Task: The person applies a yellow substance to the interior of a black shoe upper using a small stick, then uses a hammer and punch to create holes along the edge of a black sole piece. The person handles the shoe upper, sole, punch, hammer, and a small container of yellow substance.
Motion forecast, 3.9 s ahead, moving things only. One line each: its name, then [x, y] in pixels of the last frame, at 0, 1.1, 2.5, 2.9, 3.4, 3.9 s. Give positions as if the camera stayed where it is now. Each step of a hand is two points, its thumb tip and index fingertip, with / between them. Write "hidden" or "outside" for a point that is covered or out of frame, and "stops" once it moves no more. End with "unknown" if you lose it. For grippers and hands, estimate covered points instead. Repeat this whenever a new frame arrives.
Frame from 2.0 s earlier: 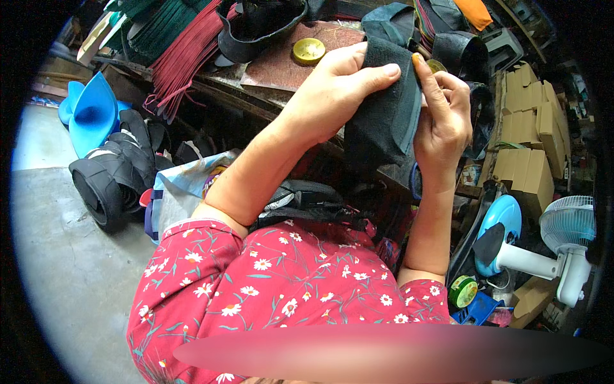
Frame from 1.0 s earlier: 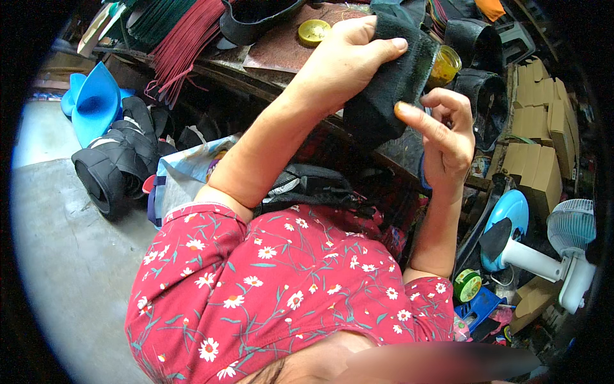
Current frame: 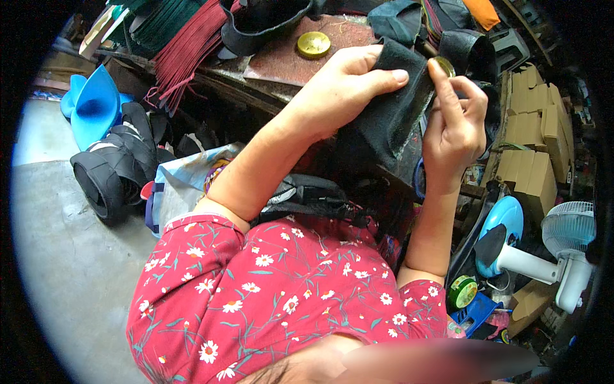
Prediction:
black leather shoe upper: [389, 104] [425, 78] [412, 103] [391, 100] [394, 67] [385, 81]
left hand: [409, 80]/[416, 71] [408, 64]/[396, 55] [373, 38]/[371, 35] [391, 46]/[394, 59] [382, 11]/[387, 27] [396, 22]/[406, 36]
right hand: [441, 104]/[432, 65] [485, 95]/[539, 84] [469, 87]/[500, 58] [443, 83]/[466, 55] [453, 93]/[469, 73] [441, 126]/[466, 105]

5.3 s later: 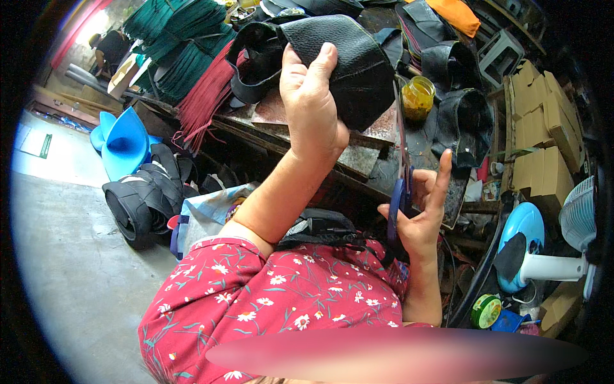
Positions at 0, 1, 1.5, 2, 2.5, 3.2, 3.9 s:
black leather shoe upper: [347, 67] [330, 99] [353, 109] [353, 114] [370, 121] [365, 115] [367, 116]
blue-handled scissors: [402, 173] [426, 183] [420, 183] stops
left hand: [328, 44]/[318, 28] [302, 54]/[320, 31] [346, 70]/[362, 66] [345, 95]/[362, 75] [364, 97]/[381, 82] [366, 78]/[380, 71] [368, 72]/[380, 70]
right hand: [377, 208]/[447, 150] [440, 185]/[452, 165] [445, 93]/[431, 87] [457, 107]/[442, 100] [428, 108]/[416, 79] [408, 145]/[384, 130] [412, 140]/[391, 126]

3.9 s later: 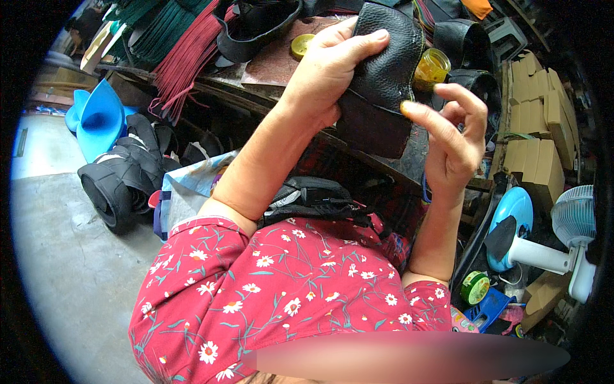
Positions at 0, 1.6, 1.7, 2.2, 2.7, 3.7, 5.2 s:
black leather shoe upper: [382, 82] [400, 78] [402, 93] [406, 90] [402, 93] [396, 100] [402, 75]
left hand: [389, 34]/[402, 33] [419, 53]/[412, 31] [430, 75]/[422, 48] [403, 99]/[403, 85] [407, 84]/[417, 74] [415, 40]/[420, 46] [414, 28]/[421, 34]
right hand: [427, 114]/[411, 96] [478, 73]/[501, 33] [459, 51]/[474, 4] [439, 50]/[443, 8] [442, 44]/[446, 15] [432, 130]/[429, 81] [469, 122]/[443, 59]

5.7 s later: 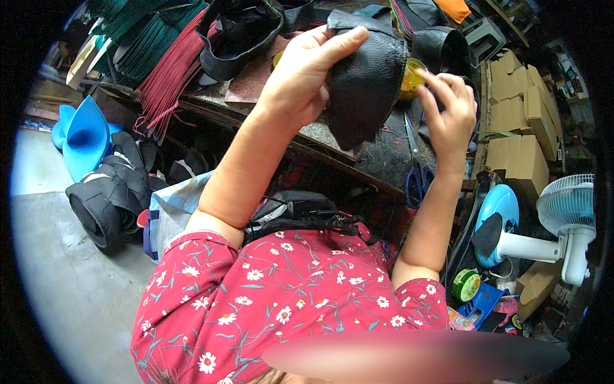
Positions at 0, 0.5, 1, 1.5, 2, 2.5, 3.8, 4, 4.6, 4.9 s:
black leather shoe upper: [365, 82] [363, 75] [361, 96] [359, 94] [360, 98] [358, 100] outside outside outside [374, 8]
black shoe upper with grey suede lining: [372, 14] [372, 14] [372, 14] [372, 14] [372, 14] [372, 14] [372, 14] [355, 29] [506, 111] [500, 133]
left hand: [367, 40]/[374, 34] [375, 37]/[382, 30] [377, 36]/[386, 39] [372, 37]/[381, 37] [369, 44]/[378, 44] [375, 51]/[386, 52] unknown
right hand: [416, 90]/[421, 75] [426, 71]/[433, 57] [408, 164]/[377, 89] [460, 173]/[391, 128] [447, 156]/[417, 81] [380, 172]/[375, 97] [369, 36]/[397, 1] [368, 30]/outside unknown

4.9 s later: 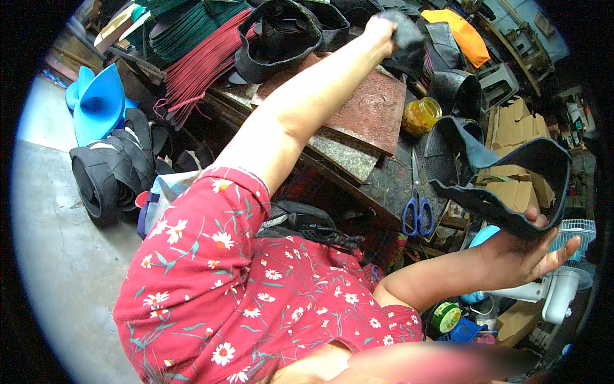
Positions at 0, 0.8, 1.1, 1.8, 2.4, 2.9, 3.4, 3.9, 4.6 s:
black leather shoe upper: [403, 43] [393, 59] stops
black shoe upper with grey suede lining: [499, 175] [441, 168] [377, 169] [392, 142] [377, 148] [379, 156] [375, 156] [383, 151] [396, 150]
left hand: [396, 18]/[399, 15] [414, 100]/[412, 124] [392, 133]/[403, 129] [376, 154]/[391, 117] [383, 120]/[390, 118] [385, 112]/[393, 122] [390, 108]/[392, 121] [390, 101]/[397, 111] [404, 128]/[413, 130]
right hand: [551, 234]/[572, 236] [502, 192]/[540, 175] [409, 157]/[452, 115] [453, 123]/[442, 109] [455, 135]/[444, 125] [408, 162]/[404, 131] [398, 173]/[386, 153] [414, 166]/[409, 146] [410, 164]/[420, 140]

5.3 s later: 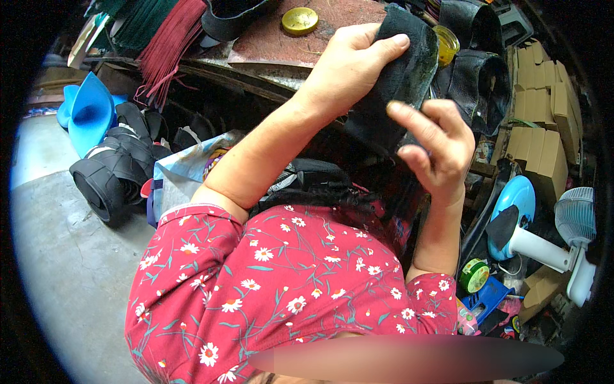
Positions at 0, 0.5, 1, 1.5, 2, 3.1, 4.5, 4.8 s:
black shoe upper with grey suede lining: [395, 84] [395, 86] [395, 84] [407, 51] [389, 71] [402, 99] [408, 95] [405, 85]
left hand: [409, 43]/[418, 44] [409, 45]/[419, 50] [400, 32]/[415, 37] outside/[404, 0] [394, 25]/[404, 28] [420, 29]/[429, 40] [427, 45]/[433, 50] [422, 40]/[430, 45]
right hand: [394, 155]/[399, 104] [430, 160]/[418, 91] [444, 132]/[429, 57] [479, 41]/[465, 40] [462, 41]/[466, 43] [468, 144]/[437, 42] [491, 120]/[443, 58] [495, 126]/[440, 60]

